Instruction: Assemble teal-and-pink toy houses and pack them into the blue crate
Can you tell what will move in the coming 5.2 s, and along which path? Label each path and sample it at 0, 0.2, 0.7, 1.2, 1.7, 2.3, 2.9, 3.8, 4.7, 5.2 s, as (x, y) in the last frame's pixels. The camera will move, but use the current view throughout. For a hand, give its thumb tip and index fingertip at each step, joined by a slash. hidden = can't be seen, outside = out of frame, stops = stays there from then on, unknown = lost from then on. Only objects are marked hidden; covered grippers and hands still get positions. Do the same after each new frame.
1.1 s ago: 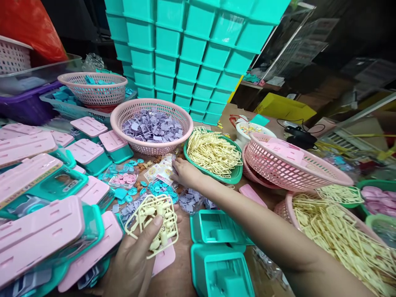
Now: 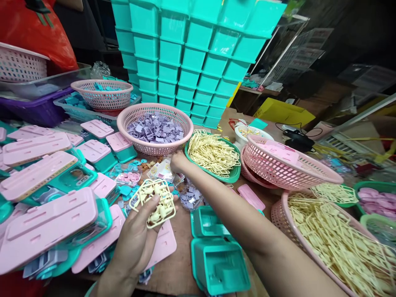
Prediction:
cream plastic accessory frame: (153, 202) (150, 199) (146, 204) (134, 203) (161, 210) (227, 223) (225, 270) (223, 276) (223, 283) (220, 277)
printed sticker packet: (162, 169) (168, 172) (168, 172) (160, 170) (184, 204) (242, 225) hidden hidden hidden hidden
teal toy house body with purple trim: (222, 266) (222, 266) (222, 266) (222, 266) (222, 266) (222, 266) (219, 272) (221, 282) (225, 287) (229, 284)
left hand: (164, 195)/(161, 185) (158, 190)/(158, 179) (160, 194)/(154, 182) (148, 197)/(144, 184) (182, 210)/(173, 186) (253, 244)/(248, 214) (217, 286)/(221, 248) (213, 283)/(214, 274) (217, 278)/(218, 275) (216, 276)/(214, 279)
right hand: (168, 164)/(168, 160) (177, 160)/(171, 156) (181, 195)/(170, 192) (161, 180)/(166, 173) (201, 197)/(191, 201) (256, 238)/(237, 205) (240, 275)/(229, 272) (234, 286)/(232, 284) (237, 287)/(225, 278) (231, 275)/(228, 267)

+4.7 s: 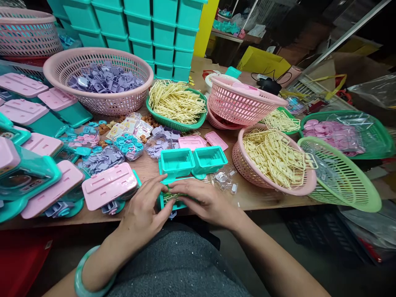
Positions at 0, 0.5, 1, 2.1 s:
teal toy house body with purple trim: (174, 200) (178, 197) (176, 201) (175, 209)
pink toy roof: (192, 143) (192, 143) (192, 143) (194, 151)
left hand: (170, 196)/(170, 194) (169, 196)/(167, 198) (167, 194)/(170, 193) (182, 153)/(188, 152)
right hand: (180, 195)/(170, 192) (179, 190)/(177, 187) (186, 180)/(183, 178) (197, 154)/(205, 140)

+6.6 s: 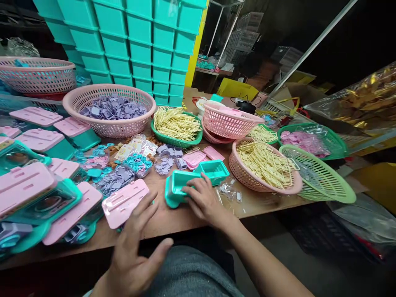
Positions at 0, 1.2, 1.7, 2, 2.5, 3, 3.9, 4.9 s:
teal toy house body: (181, 187) (186, 201) (189, 200) (189, 200) (193, 201) (191, 200) (188, 203) (183, 211)
small purple clip: hidden (189, 183) (191, 201) (191, 200) (195, 201) (193, 205) (190, 206) (179, 210)
right hand: (188, 195)/(182, 192) (184, 181)/(188, 187) (193, 200)/(194, 206) (193, 199)/(193, 206) (198, 202)/(195, 208) (197, 206)/(194, 213) (199, 189)/(197, 193) (155, 158)/(145, 157)

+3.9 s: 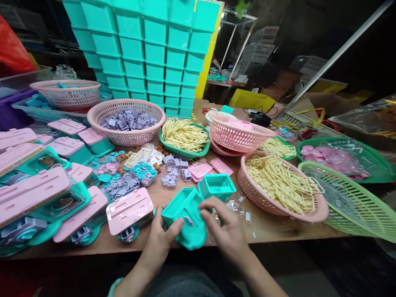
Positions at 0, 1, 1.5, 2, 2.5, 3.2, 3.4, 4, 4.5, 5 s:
teal toy house body: (186, 218) (182, 225) (183, 223) (183, 223) (181, 222) (190, 226) (190, 225) (188, 222) (188, 226) (188, 226)
small brown toy figure: hidden hidden hidden hidden (191, 209) (203, 220) (203, 219) (201, 217) (202, 220) (202, 220)
clear plastic window: hidden hidden hidden hidden hidden (239, 207) (237, 204) (229, 200) (216, 212) (212, 212)
small purple clip: (189, 221) (178, 224) (178, 220) (179, 220) (180, 220) (184, 224) (184, 221) (181, 218) (185, 223) (186, 223)
left hand: (183, 217)/(177, 210) (170, 218)/(173, 218) (170, 216)/(174, 217) (171, 215)/(175, 215) (174, 217)/(176, 215) (179, 213)/(178, 217) (180, 212)/(179, 215) (179, 207)/(181, 205) (182, 210)/(179, 208) (182, 210)/(178, 206)
right hand: (198, 204)/(196, 208) (160, 167)/(152, 165) (158, 167)/(151, 166) (157, 165)/(154, 166) (195, 209)/(193, 208) (249, 212)/(249, 209) (242, 215)/(238, 203) (240, 211)/(229, 202) (219, 207)/(215, 205) (212, 204)/(209, 207)

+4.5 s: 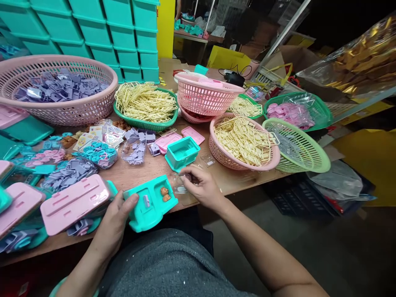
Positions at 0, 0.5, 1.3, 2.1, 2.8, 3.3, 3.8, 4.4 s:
small brown toy figure: (165, 194) (166, 194) (168, 195) (165, 190) (163, 187) (158, 187) (158, 187) (156, 192)
clear plastic window: (179, 183) (175, 184) (171, 191) (168, 192) (163, 189) (159, 188) (158, 188) (156, 194)
purple toy balcony piece: (154, 149) (154, 149) (154, 149) (154, 149) (154, 149) (154, 149) (150, 151) (166, 165)
left hand: (139, 190)/(142, 187) (140, 190)/(141, 186) (145, 191)/(141, 188) (147, 188)/(142, 187) (132, 186)/(141, 185) (130, 188)/(138, 190) (131, 189)/(138, 191) (129, 194)/(137, 194)
right hand: (182, 178)/(178, 177) (175, 177)/(174, 180) (176, 181)/(171, 182) (163, 192)/(158, 178) (173, 175)/(163, 173) (150, 150)/(154, 149) (151, 152)/(153, 150) (165, 159)/(164, 162)

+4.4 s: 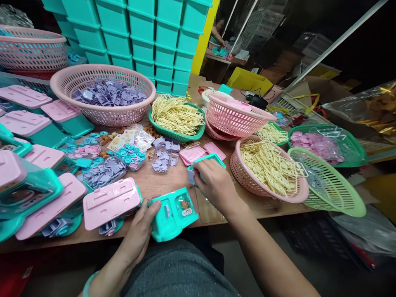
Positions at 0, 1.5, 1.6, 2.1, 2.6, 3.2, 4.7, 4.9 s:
teal toy house body: (173, 214) (182, 213) (182, 213) (182, 214) (185, 214) (185, 215) (189, 216) (189, 216)
small brown toy figure: (184, 204) (197, 203) (197, 203) (200, 205) (202, 206) (202, 209) hidden hidden
clear plastic window: (184, 205) (197, 202) (197, 202) (200, 204) (203, 206) stops
purple toy balcony piece: (192, 177) (187, 214) (187, 214) (187, 217) (190, 221) (189, 225) (194, 231) (193, 230)
left hand: (160, 201)/(163, 201) (176, 206)/(169, 196) (177, 206)/(169, 195) (181, 209)/(171, 197) (185, 212)/(173, 198) (184, 215)/(173, 199) (185, 220)/(174, 200) (183, 218)/(173, 199)
right hand: (195, 172)/(192, 174) (191, 222)/(195, 225) (191, 222)/(194, 226) (189, 227)/(193, 229) (192, 230)/(195, 238) (190, 235)/(197, 243) (195, 237)/(197, 226) (196, 244)/(196, 220)

